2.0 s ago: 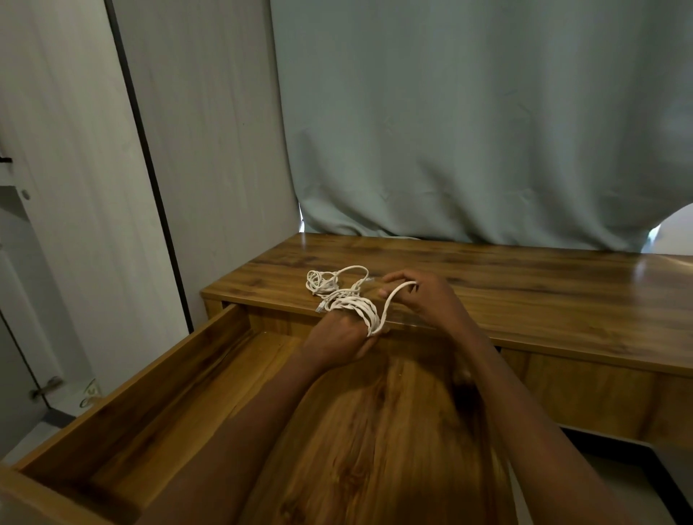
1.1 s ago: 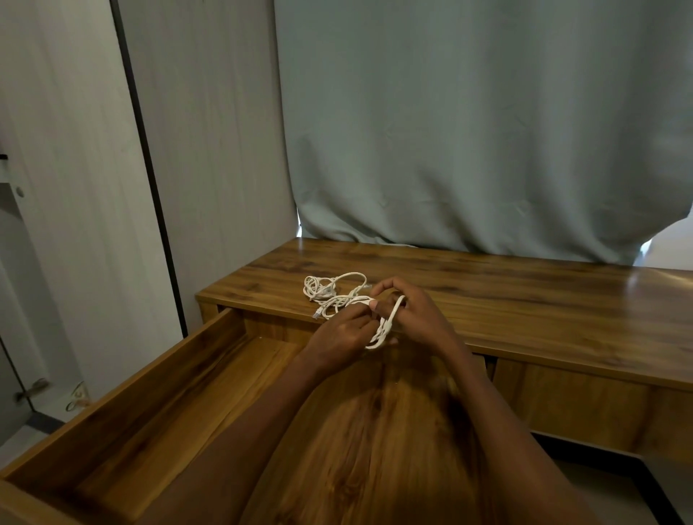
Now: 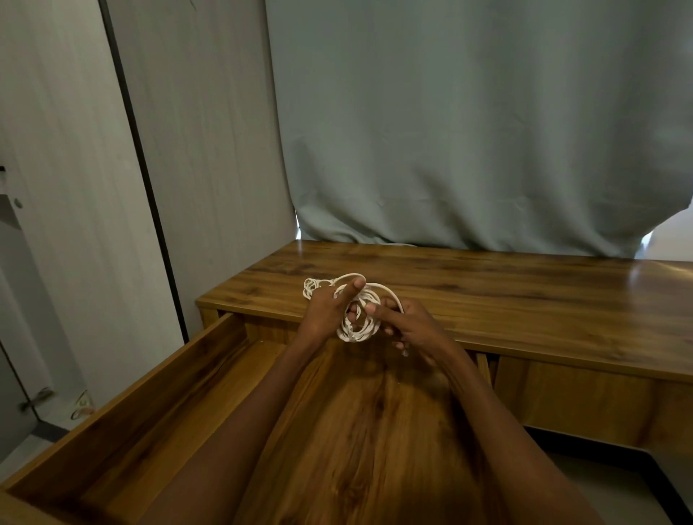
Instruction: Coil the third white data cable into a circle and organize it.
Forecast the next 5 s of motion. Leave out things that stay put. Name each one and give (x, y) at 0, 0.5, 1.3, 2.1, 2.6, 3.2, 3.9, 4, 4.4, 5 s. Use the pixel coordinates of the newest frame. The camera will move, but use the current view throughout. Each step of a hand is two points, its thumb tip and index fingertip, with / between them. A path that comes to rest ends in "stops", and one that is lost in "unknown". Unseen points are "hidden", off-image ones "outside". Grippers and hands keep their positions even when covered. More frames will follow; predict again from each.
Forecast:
white data cable: (360, 316) (373, 315) (370, 329) (372, 327) (372, 322) (372, 334) (374, 350) (371, 355) (387, 344) (379, 336)
left hand: (361, 277)/(357, 310) (372, 303)/(380, 308) (372, 306)/(380, 316) (369, 302)/(380, 309) (364, 301)/(373, 312) (373, 310)/(370, 315) (378, 344)/(373, 334) (379, 345)/(376, 340) (392, 326)/(388, 321) (377, 308)/(374, 312)
right hand: (366, 304)/(367, 320) (380, 300)/(378, 318) (395, 310)/(387, 312) (384, 310)/(380, 308) (368, 322)/(387, 289) (389, 299)/(388, 293) (418, 290)/(414, 278) (415, 293)/(413, 277) (393, 305)/(388, 310) (388, 308)/(376, 312)

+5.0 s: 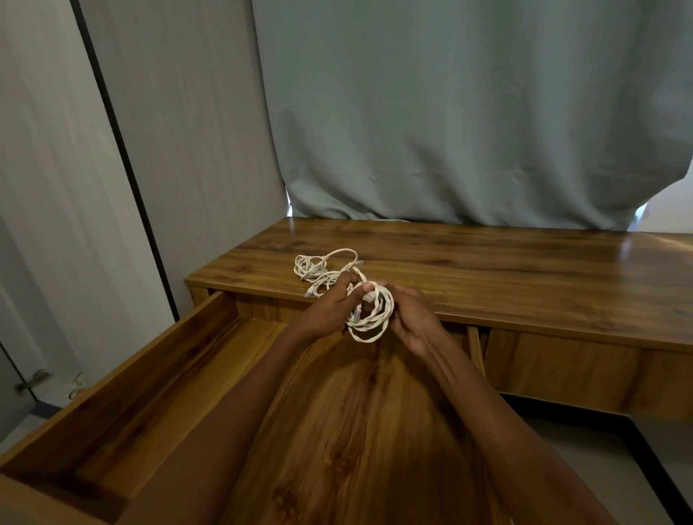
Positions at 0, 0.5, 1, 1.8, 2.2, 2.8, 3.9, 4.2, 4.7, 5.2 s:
white data cable: (370, 311) (359, 306) (356, 313) (374, 321) (370, 314) (364, 306) (348, 295) (361, 288) (375, 305) (391, 308)
left hand: (368, 283)/(365, 287) (358, 282)/(358, 284) (357, 286)/(362, 290) (385, 312)/(385, 299) (373, 296)/(376, 289) (365, 283)/(366, 274) (335, 258)/(346, 275) (344, 261)/(352, 271) (367, 296)/(376, 278) (384, 299)/(386, 277)
right hand: (379, 283)/(368, 287) (354, 297)/(361, 276) (363, 287)/(361, 272) (409, 266)/(414, 257) (386, 290)/(377, 288) (374, 299)/(364, 280) (361, 289)/(358, 284) (385, 278)/(378, 279) (392, 278)/(385, 277) (399, 281)/(391, 279)

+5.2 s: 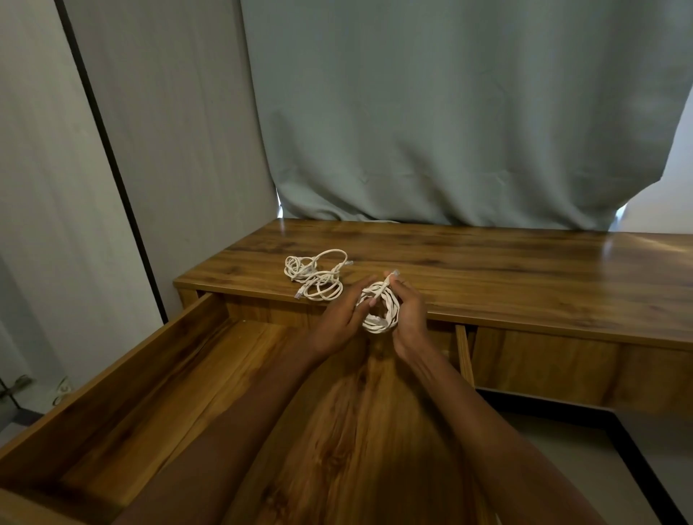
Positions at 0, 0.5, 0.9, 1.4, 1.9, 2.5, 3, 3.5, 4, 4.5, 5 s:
white data cable: (380, 307) (369, 299) (368, 298) (376, 303) (365, 303) (390, 283) (390, 275) (384, 272) stops
white data cable: (322, 284) (322, 284) (322, 284) (322, 284) (322, 284) (322, 284) (322, 284) (322, 263) (295, 269) (293, 282) (291, 293)
left hand: (373, 299)/(375, 276) (367, 288)/(364, 273) (359, 284)/(361, 278) (363, 293)/(366, 284) (358, 290)/(359, 284) (366, 271)/(367, 268) (342, 276)/(347, 278) (306, 271)/(313, 270) (284, 283)/(285, 272) (290, 284)/(296, 288) (309, 300)/(308, 300)
right hand: (387, 281)/(380, 278) (374, 288)/(370, 272) (382, 275)/(378, 279) (387, 276)/(380, 283) (369, 284)/(373, 280) (395, 267)/(399, 275) (397, 262)/(405, 269) (361, 265)/(363, 257) (315, 305)/(328, 258) (322, 303)/(316, 285) (330, 316)/(309, 301)

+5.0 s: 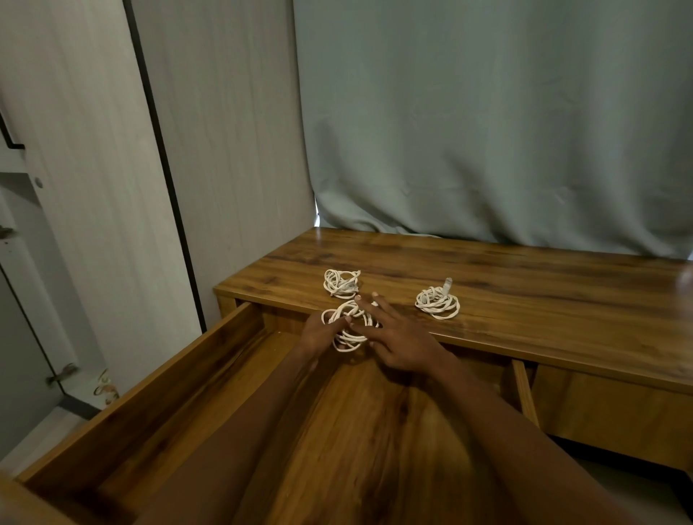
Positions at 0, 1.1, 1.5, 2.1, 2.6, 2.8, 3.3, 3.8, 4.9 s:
white data cable: (349, 325) (376, 323) (383, 324) (375, 316) (378, 321) (382, 328) (378, 330) (387, 325) (384, 322)
left hand: (350, 319)/(349, 318) (359, 314)/(360, 295) (370, 311)/(374, 294) (359, 303)/(366, 290) (365, 308)/(375, 300) (365, 311)/(373, 307) (362, 316)/(368, 310) (376, 310)/(376, 306) (356, 320)/(370, 314)
right hand: (372, 339)/(351, 321) (410, 272)/(399, 277) (412, 287)/(416, 280) (372, 319)/(370, 309) (373, 306)/(382, 290) (382, 307)/(383, 289) (389, 293)/(391, 297) (411, 289)/(403, 295) (391, 310)/(392, 296)

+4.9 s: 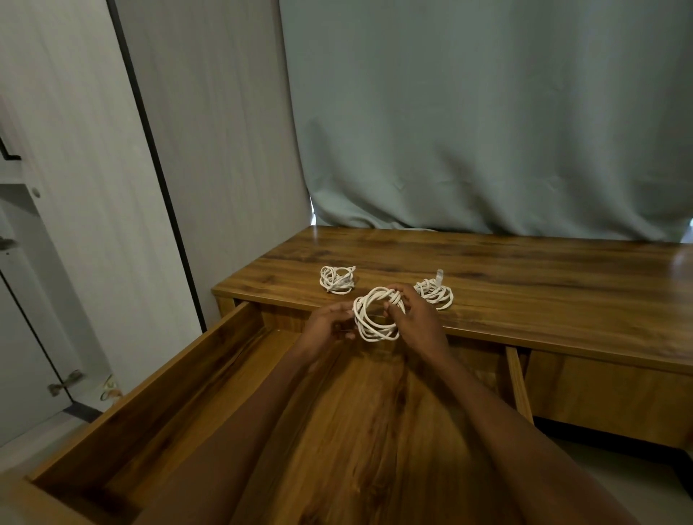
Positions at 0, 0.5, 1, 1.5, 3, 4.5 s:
white data cable: (378, 314) (375, 312) (381, 312) (375, 314) (380, 312) (373, 330)
left hand: (351, 314)/(364, 307) (344, 302)/(348, 298) (353, 308)/(366, 309) (368, 317)/(367, 300) (366, 300)/(379, 313) (365, 318)/(365, 304)
right hand: (384, 302)/(384, 288) (387, 302)/(386, 284) (393, 300)/(394, 280) (386, 302)/(388, 282) (390, 302)/(391, 283) (403, 309)/(390, 291)

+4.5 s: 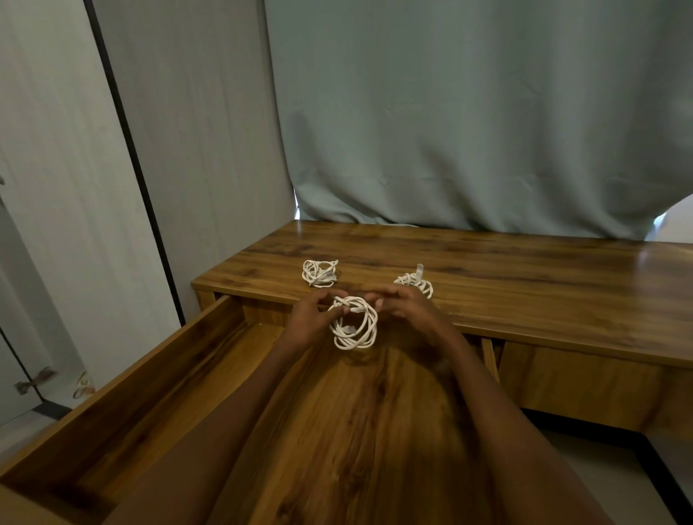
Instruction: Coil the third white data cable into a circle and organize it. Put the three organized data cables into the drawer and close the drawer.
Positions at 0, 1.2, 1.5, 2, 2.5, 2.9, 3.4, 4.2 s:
white data cable: (415, 284) (399, 377) (423, 367) (433, 372) stops
white data cable: (354, 323) (350, 374) (367, 370) (382, 371) (378, 367) stops
white data cable: (319, 273) (319, 273) (319, 273) (319, 273) (319, 273) (319, 273) (323, 274) (314, 363)
left hand: (346, 311)/(347, 297) (347, 362)/(350, 354) (359, 357)/(358, 351) (375, 362)/(367, 359) (355, 323)/(349, 340) (313, 268)/(297, 272) (317, 271)/(309, 277) (314, 357)/(320, 354)
right hand: (384, 302)/(372, 284) (412, 388)/(412, 375) (427, 390)/(439, 359) (447, 355)/(437, 350) (425, 329)/(410, 327) (362, 307)/(366, 296) (365, 317)/(363, 292) (375, 312)/(368, 318)

